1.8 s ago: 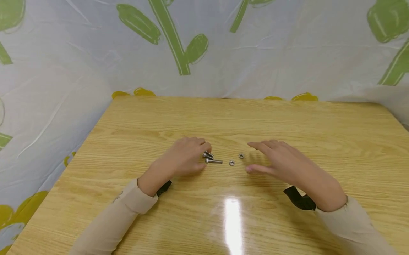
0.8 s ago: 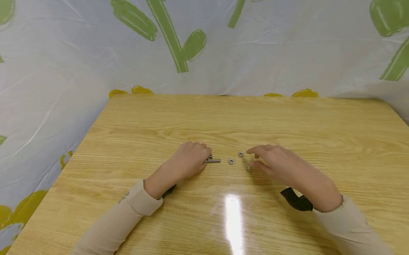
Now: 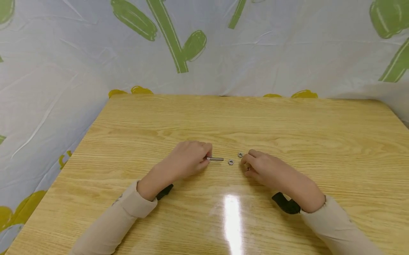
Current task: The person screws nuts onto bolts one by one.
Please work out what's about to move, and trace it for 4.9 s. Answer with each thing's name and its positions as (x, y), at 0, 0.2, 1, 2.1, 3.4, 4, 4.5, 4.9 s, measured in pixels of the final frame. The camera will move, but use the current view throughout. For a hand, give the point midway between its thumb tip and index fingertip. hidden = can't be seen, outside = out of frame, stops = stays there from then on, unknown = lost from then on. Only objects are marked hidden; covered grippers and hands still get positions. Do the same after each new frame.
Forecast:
long silver hex bolt: (215, 159) (219, 156) (223, 144) (235, 142) (241, 137) (240, 137) stops
silver hex nut: (248, 169) (248, 169) hidden (248, 144) (254, 137) (253, 138) stops
left hand: (215, 159) (218, 158) (221, 147) (233, 144) (237, 139) (236, 138) (235, 142) (235, 142)
right hand: (251, 170) (250, 171) (255, 165) (253, 141) (259, 138) stops

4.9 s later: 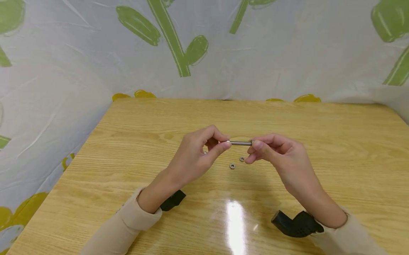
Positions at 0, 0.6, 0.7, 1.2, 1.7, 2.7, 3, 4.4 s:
right hand: (259, 144) (260, 149) (261, 149) (258, 154) (264, 158) (258, 149) stops

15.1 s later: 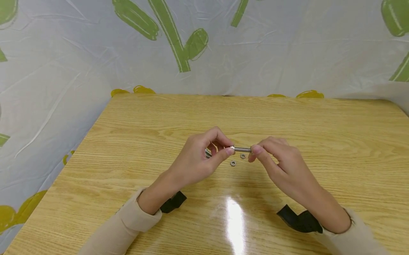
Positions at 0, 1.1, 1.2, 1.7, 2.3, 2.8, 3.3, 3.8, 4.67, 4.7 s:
long silver hex bolt: (242, 149) (235, 143) stops
silver hex nut: (252, 150) (244, 142) (243, 143) (244, 145) stops
left hand: (240, 150) (231, 143) (231, 144) (232, 145) (233, 147) (231, 147) stops
right hand: (258, 153) (246, 143) (247, 144) (247, 149) (249, 148) (247, 149) (248, 147) (248, 148) (246, 150) (246, 150)

